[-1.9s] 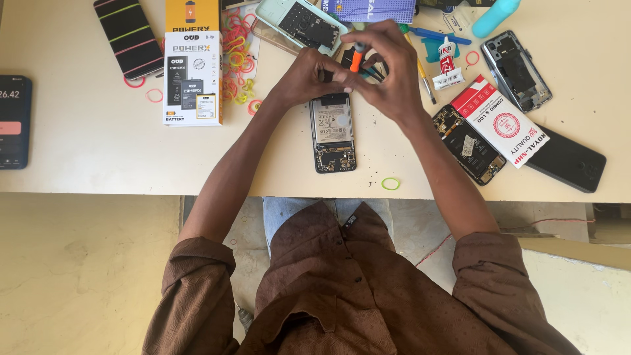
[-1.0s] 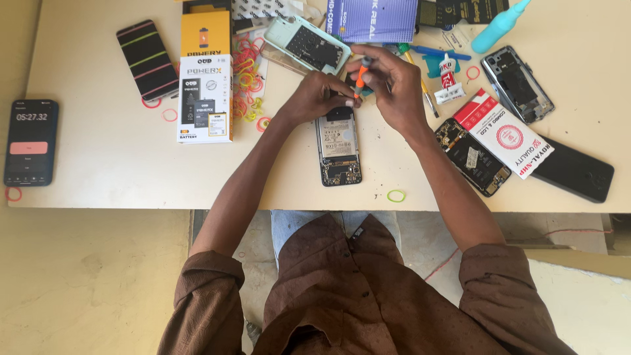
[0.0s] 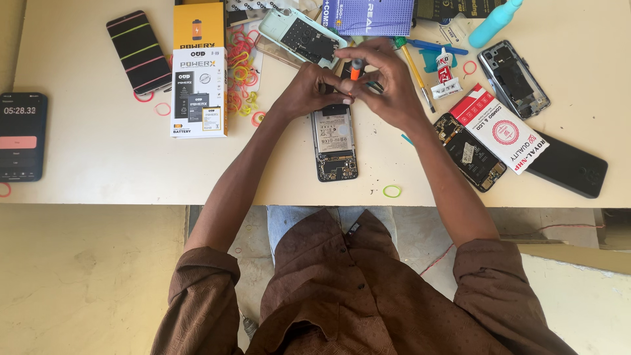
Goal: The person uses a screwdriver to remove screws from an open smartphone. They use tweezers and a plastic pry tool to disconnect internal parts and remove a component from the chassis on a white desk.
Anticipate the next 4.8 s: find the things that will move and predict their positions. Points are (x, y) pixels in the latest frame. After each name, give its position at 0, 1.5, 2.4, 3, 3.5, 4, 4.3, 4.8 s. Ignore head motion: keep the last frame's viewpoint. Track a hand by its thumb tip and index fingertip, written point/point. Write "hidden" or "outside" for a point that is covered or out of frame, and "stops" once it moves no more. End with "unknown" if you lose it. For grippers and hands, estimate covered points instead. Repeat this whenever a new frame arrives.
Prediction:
orange and grey screwdriver: (354, 76) (288, 131) (346, 64) (336, 73) (336, 77) stops
left hand: (349, 102)/(350, 94) (333, 63)/(342, 57) (317, 46)/(326, 63) (325, 51)/(330, 69) (330, 81)/(332, 79) (333, 102)/(335, 92) (333, 107)/(337, 95) (335, 109)/(334, 98)
right hand: (347, 88)/(342, 59) (316, 141)/(304, 120) (342, 67)/(349, 32) (333, 75)/(340, 47) (327, 82)/(341, 64) (329, 83)/(334, 71) (331, 78)/(327, 53) (328, 81)/(325, 56)

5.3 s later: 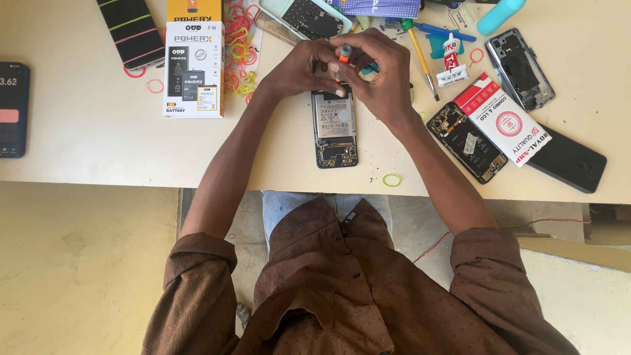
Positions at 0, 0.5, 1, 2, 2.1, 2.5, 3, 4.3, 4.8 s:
orange and grey screwdriver: (343, 61) (350, 58) (387, 50) (380, 55) (380, 53) (378, 51) (382, 49) (342, 56) (341, 55)
left hand: (340, 97)/(346, 77) (337, 89)/(348, 72) (333, 94)/(337, 88) (331, 68)/(332, 62) (323, 40)/(321, 36) (312, 25)/(310, 21) (312, 34)/(309, 30) (325, 78)/(333, 70) (327, 79)/(332, 68)
right hand: (331, 64)/(334, 39) (334, 62)/(336, 31) (369, 43)/(374, 17) (364, 57)/(366, 33) (364, 57)/(366, 33) (363, 56)/(366, 29) (364, 47)/(371, 23) (334, 59)/(335, 31) (332, 58)/(334, 31)

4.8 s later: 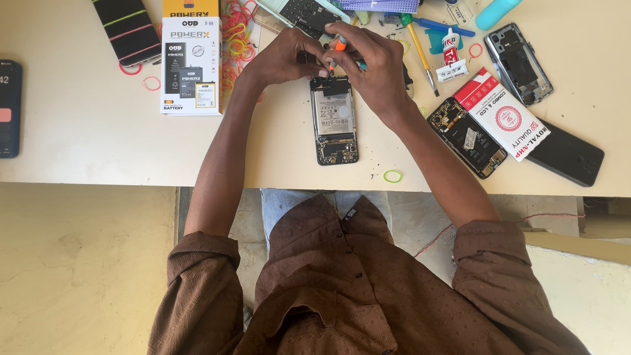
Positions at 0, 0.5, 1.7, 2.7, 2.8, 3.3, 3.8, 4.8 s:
left hand: (324, 75)/(329, 64) (322, 75)/(329, 64) (330, 84)/(331, 65) (330, 74)/(332, 63) (330, 74)/(331, 63) (325, 71)/(326, 64) (327, 74)/(329, 65) (309, 71)/(315, 67)
right hand: (329, 52)/(330, 25) (323, 52)/(329, 29) (318, 48)/(324, 22) (321, 46)/(324, 13) (320, 46)/(324, 15) (332, 37)/(325, 10) (332, 37)/(325, 10) (324, 45)/(328, 13)

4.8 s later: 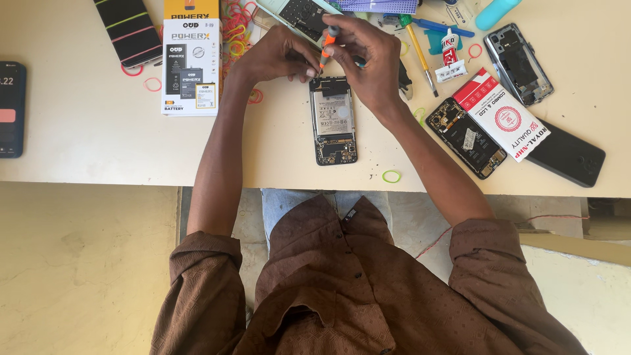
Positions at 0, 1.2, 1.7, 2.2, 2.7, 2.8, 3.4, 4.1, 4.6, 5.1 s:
orange and grey screwdriver: (327, 48) (317, 52) (313, 50) (316, 57) (321, 54) (320, 55) (330, 50) (323, 49) (324, 48) (330, 45)
right hand: (325, 48)/(329, 17) (310, 56)/(312, 29) (311, 57)/(305, 38) (314, 43)/(308, 24) (322, 39)/(315, 23) (318, 42)/(313, 22) (316, 53)/(317, 21) (321, 47)/(318, 14) (314, 53)/(315, 10) (335, 46)/(327, 7)

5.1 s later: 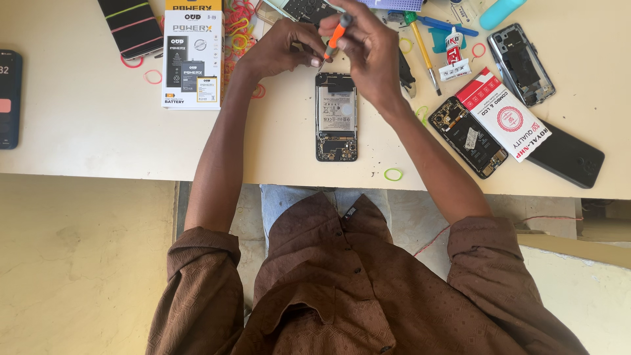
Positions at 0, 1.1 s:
orange and grey screwdriver: (335, 38) (361, 80)
right hand: (341, 40)/outside (378, 51)/(374, 44)

